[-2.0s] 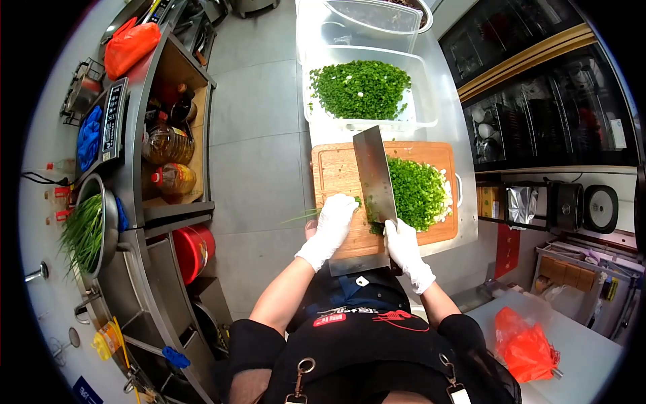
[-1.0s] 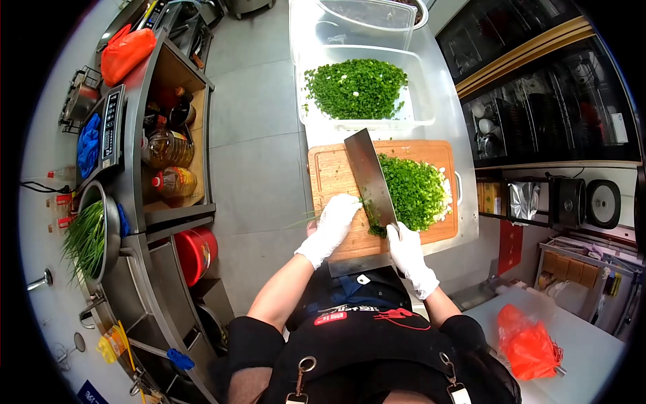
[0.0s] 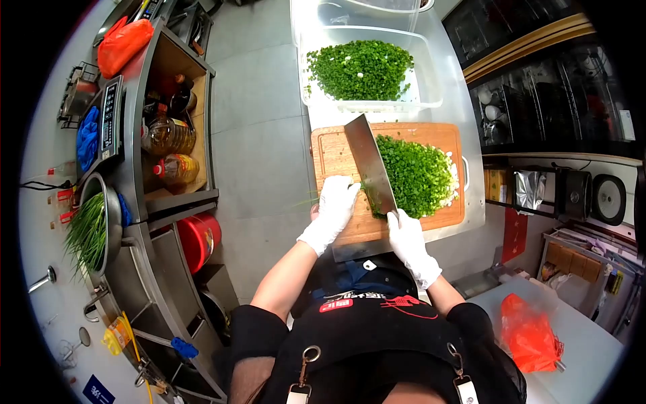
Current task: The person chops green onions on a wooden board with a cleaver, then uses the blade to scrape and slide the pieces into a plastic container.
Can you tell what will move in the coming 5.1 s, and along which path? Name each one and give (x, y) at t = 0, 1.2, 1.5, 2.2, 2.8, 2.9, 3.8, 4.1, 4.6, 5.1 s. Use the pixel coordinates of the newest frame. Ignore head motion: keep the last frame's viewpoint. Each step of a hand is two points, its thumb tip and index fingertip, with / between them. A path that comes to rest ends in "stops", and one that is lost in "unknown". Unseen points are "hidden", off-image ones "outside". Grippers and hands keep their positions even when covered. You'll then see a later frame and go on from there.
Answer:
steel cleaver: (370, 167) (378, 156) (376, 166) (378, 163) (369, 158) (372, 161) (367, 163) (361, 155) (372, 160) (376, 156)
right hand: (390, 215)/(391, 216) (391, 202)/(390, 211) (395, 216)/(396, 216) (393, 213)/(393, 215) (386, 206)/(389, 210) (390, 210)/(391, 212) (387, 212)/(389, 215) (378, 204)/(381, 209) (391, 210)/(393, 211) (390, 205)/(389, 209)

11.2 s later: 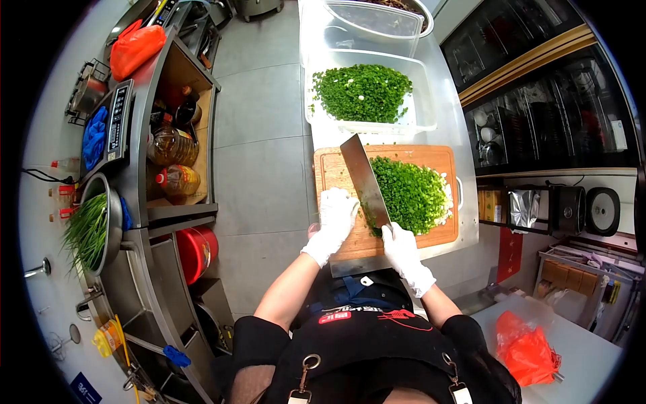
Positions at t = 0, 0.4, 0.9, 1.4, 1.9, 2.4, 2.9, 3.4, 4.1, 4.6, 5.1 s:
left hand: (358, 207)/(355, 205) (359, 208)/(356, 208) (356, 208)/(354, 206) (356, 211)/(353, 209) (358, 214)/(355, 212) (357, 213)/(357, 209) (353, 214)/(351, 211) (354, 215)/(352, 212) (355, 221)/(355, 217) (358, 214)/(354, 209) (356, 215)/(354, 213)

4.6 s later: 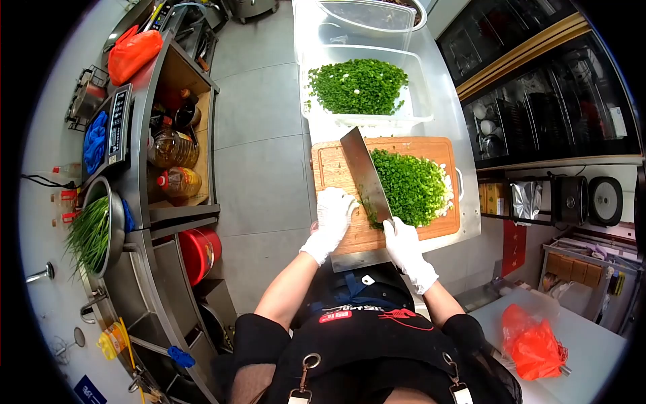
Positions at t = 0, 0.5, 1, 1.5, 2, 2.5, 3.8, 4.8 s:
steel cleaver: (366, 176) (362, 171) (356, 174) (367, 172) (358, 168) (357, 176) (362, 177) (353, 169)
right hand: (385, 222)/(387, 225) (378, 216)/(381, 218) (374, 219)/(380, 223) (387, 219)/(388, 222) (375, 214)/(379, 218) (374, 221)/(378, 225) (380, 222)/(383, 225) (371, 215)/(375, 219)

